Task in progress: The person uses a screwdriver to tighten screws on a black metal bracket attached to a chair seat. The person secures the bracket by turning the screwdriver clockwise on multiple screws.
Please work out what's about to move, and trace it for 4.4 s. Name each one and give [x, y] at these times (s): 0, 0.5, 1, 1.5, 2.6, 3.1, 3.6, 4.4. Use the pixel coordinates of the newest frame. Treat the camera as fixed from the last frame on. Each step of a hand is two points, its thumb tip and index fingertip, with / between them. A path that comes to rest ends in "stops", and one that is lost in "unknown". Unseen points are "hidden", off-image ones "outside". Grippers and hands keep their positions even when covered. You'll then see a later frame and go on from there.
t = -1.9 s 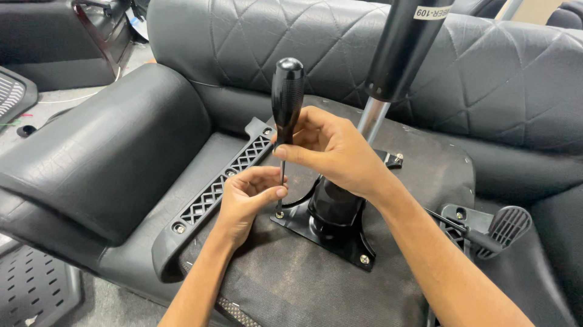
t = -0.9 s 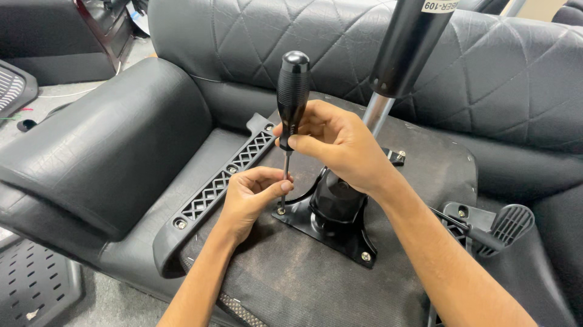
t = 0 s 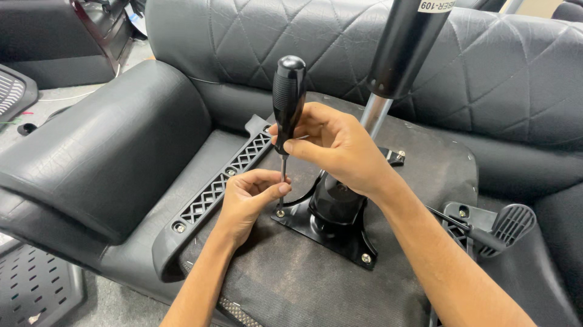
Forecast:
black-handled screwdriver: [288, 116] [286, 114] [285, 113] [301, 119] [291, 122] [298, 120] [298, 123] [292, 122]
left hand: [286, 187]/[286, 178] [286, 191]/[283, 178] [283, 166]/[282, 146] [300, 143]/[315, 137] [285, 198]/[287, 197] [287, 199]/[287, 200] [268, 180]/[288, 187] [285, 196]/[284, 191]
right hand: [287, 146]/[277, 122] [287, 146]/[278, 122] [285, 144]/[275, 123] [314, 120]/[290, 78] [309, 47]/[288, 122] [327, 61]/[288, 121] [305, 63]/[293, 115] [295, 125]/[271, 82]

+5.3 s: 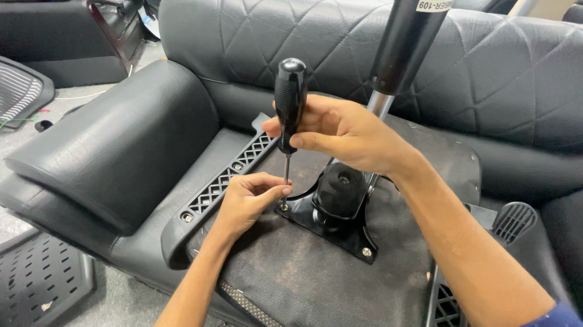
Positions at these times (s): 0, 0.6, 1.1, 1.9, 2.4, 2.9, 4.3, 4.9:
black-handled screwdriver: [290, 116] [299, 120] [300, 116] [292, 117] [293, 116] [284, 120] [296, 115] [314, 123]
left hand: [287, 191]/[289, 187] [293, 188]/[291, 182] [292, 186]/[290, 182] [289, 188]/[287, 186] [289, 189]/[287, 187] [288, 188]/[286, 187] [282, 161]/[302, 158] [293, 153]/[316, 164]
right hand: [294, 143]/[274, 116] [298, 147]/[285, 124] [298, 142]/[287, 111] [287, 122]/[276, 66] [284, 124]/[271, 80] [290, 144]/[262, 108] [288, 133]/[285, 109] [293, 81]/[291, 104]

